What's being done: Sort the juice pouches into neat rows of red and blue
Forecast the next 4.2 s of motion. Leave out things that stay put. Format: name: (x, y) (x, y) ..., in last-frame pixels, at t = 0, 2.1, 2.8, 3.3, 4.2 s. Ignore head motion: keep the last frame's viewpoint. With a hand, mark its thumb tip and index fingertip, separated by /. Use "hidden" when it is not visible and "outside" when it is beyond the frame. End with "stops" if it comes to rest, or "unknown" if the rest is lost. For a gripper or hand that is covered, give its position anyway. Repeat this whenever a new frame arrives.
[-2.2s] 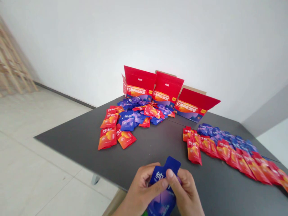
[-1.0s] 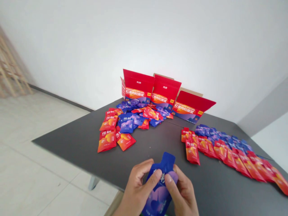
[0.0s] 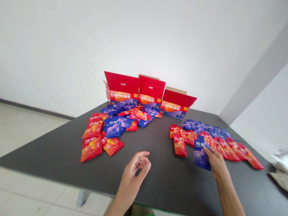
blue juice pouch: (202, 154) (183, 124) stops
red juice pouch: (132, 126) (132, 126) (129, 126) (130, 124) (139, 162)
left hand: (150, 162)/(150, 156) (152, 162)/(152, 155) (134, 149)/(134, 143) (126, 141)/(128, 139) (148, 151)/(145, 159)
right hand: (200, 148)/(201, 151) (179, 119)/(179, 118) (130, 130)/(131, 121) (133, 129)/(135, 131) (146, 157)/(145, 152)

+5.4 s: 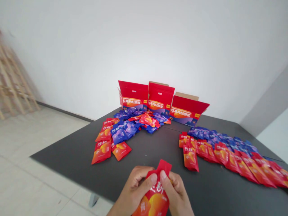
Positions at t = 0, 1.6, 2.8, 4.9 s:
red juice pouch: (155, 193) (156, 197) (207, 163) (207, 166)
red juice pouch: (121, 150) (121, 150) (121, 150) (143, 173)
left hand: (156, 177)/(156, 188) (156, 178)/(155, 173) (164, 173)/(165, 165) (135, 158)/(139, 167)
right hand: (161, 174)/(154, 184) (163, 183)/(160, 196) (209, 153)/(212, 162) (132, 189)/(140, 175)

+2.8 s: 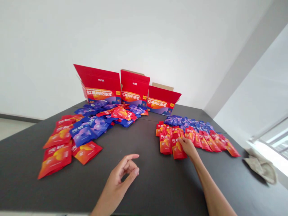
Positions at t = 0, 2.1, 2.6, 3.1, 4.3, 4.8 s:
red juice pouch: (86, 152) (104, 175) (105, 185) (99, 205) (119, 206) (128, 197)
left hand: (138, 167)/(139, 158) (101, 160)/(109, 167) (112, 174)/(115, 186) (111, 180)/(122, 180) (121, 185)/(118, 205) (134, 184)/(138, 187)
right hand: (181, 137)/(183, 144) (101, 194)/(112, 175) unknown

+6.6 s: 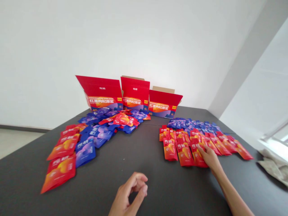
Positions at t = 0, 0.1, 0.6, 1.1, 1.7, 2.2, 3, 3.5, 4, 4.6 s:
red juice pouch: (60, 172) (60, 172) (60, 172) (60, 172) (60, 172) (60, 172) (79, 179) (75, 215) outside outside
left hand: (145, 186)/(146, 183) (146, 186)/(147, 185) (146, 190)/(147, 187) (145, 192)/(146, 189) (128, 182)/(129, 174) (41, 190)/(32, 186) (43, 188)/(44, 181) (75, 190)/(83, 188) (74, 205)/outside outside
right hand: (198, 146)/(199, 152) (199, 147)/(200, 151) (199, 148)/(203, 149) (199, 148)/(204, 148) (169, 154)/(168, 152) (75, 174)/(82, 162) (68, 188)/(71, 176) outside/(77, 201) (81, 211)/outside outside

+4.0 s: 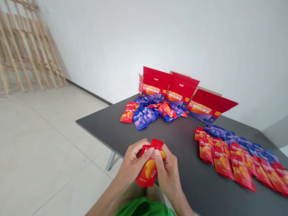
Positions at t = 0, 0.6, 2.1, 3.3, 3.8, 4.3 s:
red juice pouch: (150, 164) (152, 180) (175, 182) (266, 185) (267, 183) (264, 182)
left hand: (154, 147)/(152, 156) (155, 159)/(161, 163) (166, 166)/(165, 163) (167, 169)/(168, 161) (173, 165)/(173, 156) (173, 158)/(173, 152)
right hand: (155, 152)/(151, 157) (155, 157)/(145, 164) (166, 162)/(166, 176) (265, 173)/(263, 170) (258, 173)/(258, 176) (259, 173)/(260, 177)

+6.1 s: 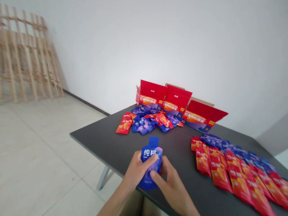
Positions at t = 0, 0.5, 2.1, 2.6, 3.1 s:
blue juice pouch: (151, 164) (160, 185) (180, 191) (238, 197) (272, 201)
left hand: (159, 155)/(156, 160) (167, 168)/(167, 175) (170, 175)/(167, 184) (168, 169)/(165, 160) (170, 167)/(164, 158)
right hand: (152, 170)/(151, 165) (169, 168)/(164, 174) (187, 185)/(181, 193) unknown

